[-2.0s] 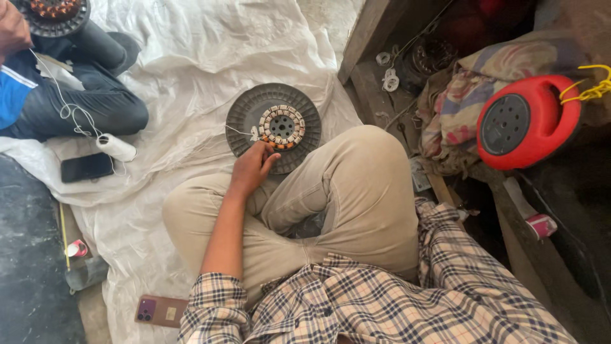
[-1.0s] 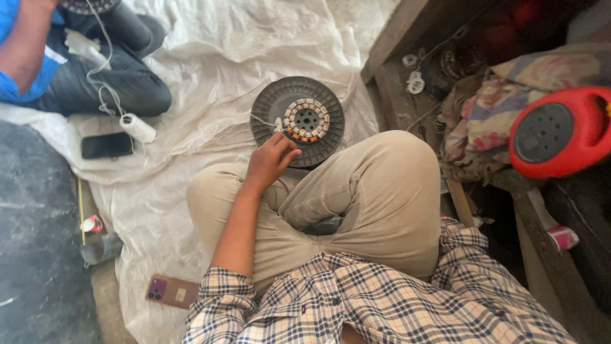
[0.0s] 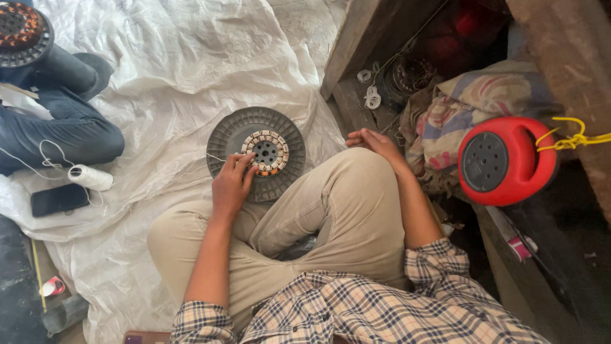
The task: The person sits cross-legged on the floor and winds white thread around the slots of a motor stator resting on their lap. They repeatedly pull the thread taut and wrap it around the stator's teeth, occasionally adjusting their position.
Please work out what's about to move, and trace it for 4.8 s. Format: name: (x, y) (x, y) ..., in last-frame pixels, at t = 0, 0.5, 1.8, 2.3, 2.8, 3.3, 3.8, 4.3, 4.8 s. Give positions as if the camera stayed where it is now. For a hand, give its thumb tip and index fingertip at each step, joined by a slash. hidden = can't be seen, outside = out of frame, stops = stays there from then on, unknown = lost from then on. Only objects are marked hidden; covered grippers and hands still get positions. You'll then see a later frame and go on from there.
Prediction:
length of white thread: (220, 159) (220, 159) (231, 164) (235, 164) (238, 166) (243, 157) (239, 176) (236, 162) (268, 202)
left hand: (256, 169)/(253, 158) (255, 172)/(249, 168) (238, 160)/(233, 158) (246, 169)/(243, 165) (243, 166)/(238, 164) (254, 167)/(250, 166) (149, 173)/(174, 193) (143, 194)/(160, 199) (135, 175)/(144, 186)
right hand: (365, 132)/(351, 136) (271, 188)/(263, 166) (257, 168)/(259, 162) (257, 164)/(253, 157) (250, 172)/(256, 169) (279, 163)/(257, 161) (361, 155)/(341, 178) (342, 146)/(330, 153) (400, 212)/(374, 217)

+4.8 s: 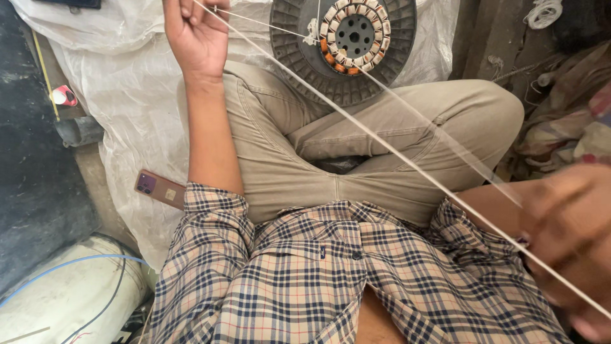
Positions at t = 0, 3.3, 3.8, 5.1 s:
length of white thread: (372, 135) hidden (244, 72) (309, 57)
left hand: outside/(178, 12) (312, 54)/(312, 22) (185, 109)/(171, 104) (291, 63)/(293, 53)

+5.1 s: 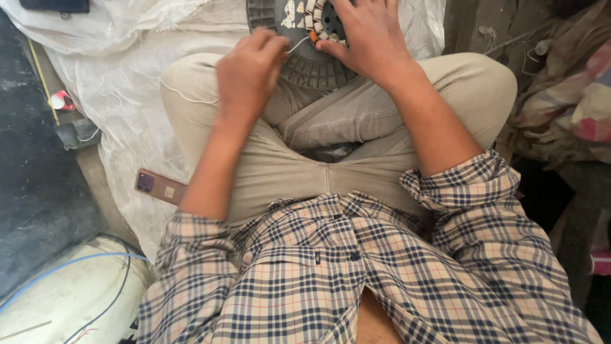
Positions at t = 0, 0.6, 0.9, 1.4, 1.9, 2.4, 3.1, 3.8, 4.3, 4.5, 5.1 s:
length of white thread: (296, 45) (190, 97) (236, 75) (313, 39) (299, 32) outside (286, 46) (305, 30) (306, 34) (297, 33) (300, 53)
left hand: (276, 54)/(277, 42) (302, 31)/(307, 26) (302, 21)/(298, 14) (316, 35)/(309, 30) outside/(249, 53) (18, 38)/(27, 44) (125, 84)/(65, 68) (310, 36)/(307, 25) (303, 28)/(297, 13) (299, 37)/(297, 21) (278, 22)/(283, 53)

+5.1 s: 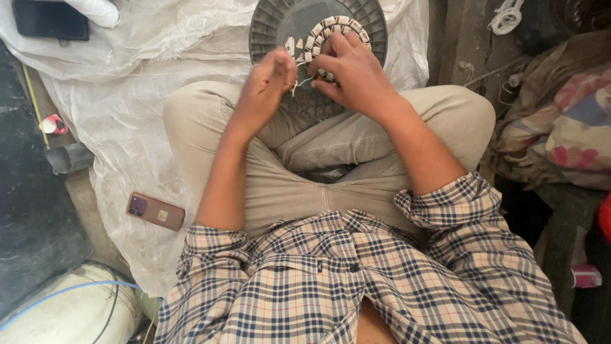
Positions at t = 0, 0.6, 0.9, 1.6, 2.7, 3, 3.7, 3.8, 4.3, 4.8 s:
length of white thread: (302, 82) (273, 65) (306, 83) (280, 66) (235, 82) (254, 82) stops
left hand: (284, 56)/(285, 82) (314, 90)/(306, 76) (298, 112)/(296, 114) outside/(14, 133) (109, 116)/(68, 104) (143, 95)/(77, 77) (323, 109)/(316, 109) (325, 111)/(317, 110) (320, 117)/(323, 113) (313, 103)/(315, 95)
right hand: (317, 86)/(315, 69) (314, 84)/(322, 76) (319, 100)/(324, 87) outside/(488, 5) (431, 11)/outside (376, 39)/(385, 16) (341, 52)/(340, 35) (331, 60)/(334, 54) (333, 58)/(338, 46) (340, 77)/(340, 49)

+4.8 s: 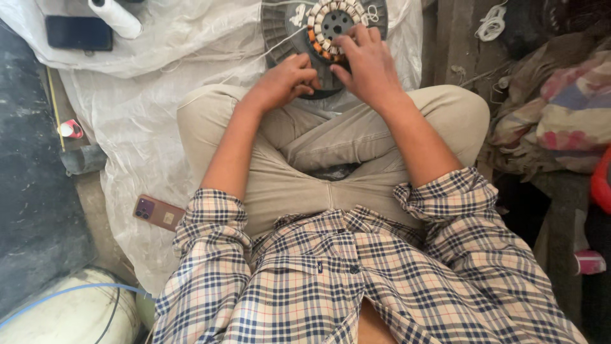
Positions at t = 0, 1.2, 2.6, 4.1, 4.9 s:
black ribbed plastic spool: (325, 34) (325, 34) (325, 34) (325, 34) (320, 9)
left hand: (311, 96)/(313, 88) (309, 124)/(302, 110) (333, 189)/(306, 181) (337, 172)/(341, 159) (282, 11)/outside
right hand: (336, 70)/(336, 43) (337, 146)/(334, 91) (328, 170)/(353, 147) (331, 160)/(321, 151) (378, 10)/outside

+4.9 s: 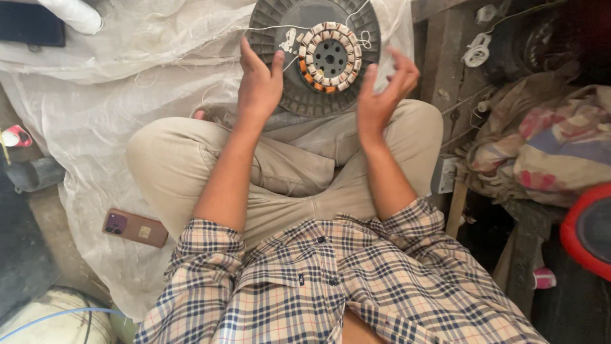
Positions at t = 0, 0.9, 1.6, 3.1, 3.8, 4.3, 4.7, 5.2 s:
copper-wound motor stator: (329, 57) (328, 69) (340, 84) (333, 82) (324, 75) stops
black ribbed plastic spool: (314, 52) (312, 67) (324, 77) (318, 90) (316, 76) stops
length of white thread: (289, 64) (285, 80) (286, 103) (285, 105) (289, 96) (306, 66) (304, 67) (303, 71)
left hand: (277, 52)/(239, 37) (271, 51)/(239, 47) (245, 37)/(237, 62) (260, 65)/(257, 72) (295, 59)/(273, 44) (302, 70)/(301, 59) (298, 78)/(295, 64) (300, 82)/(291, 71)
right hand: (371, 63)/(385, 51) (376, 60)/(361, 57) (401, 61)/(400, 40) (376, 64)/(376, 70) (386, 47)/(390, 52) (309, 65)/(315, 63) (312, 67)/(313, 62) (309, 78)/(312, 74)

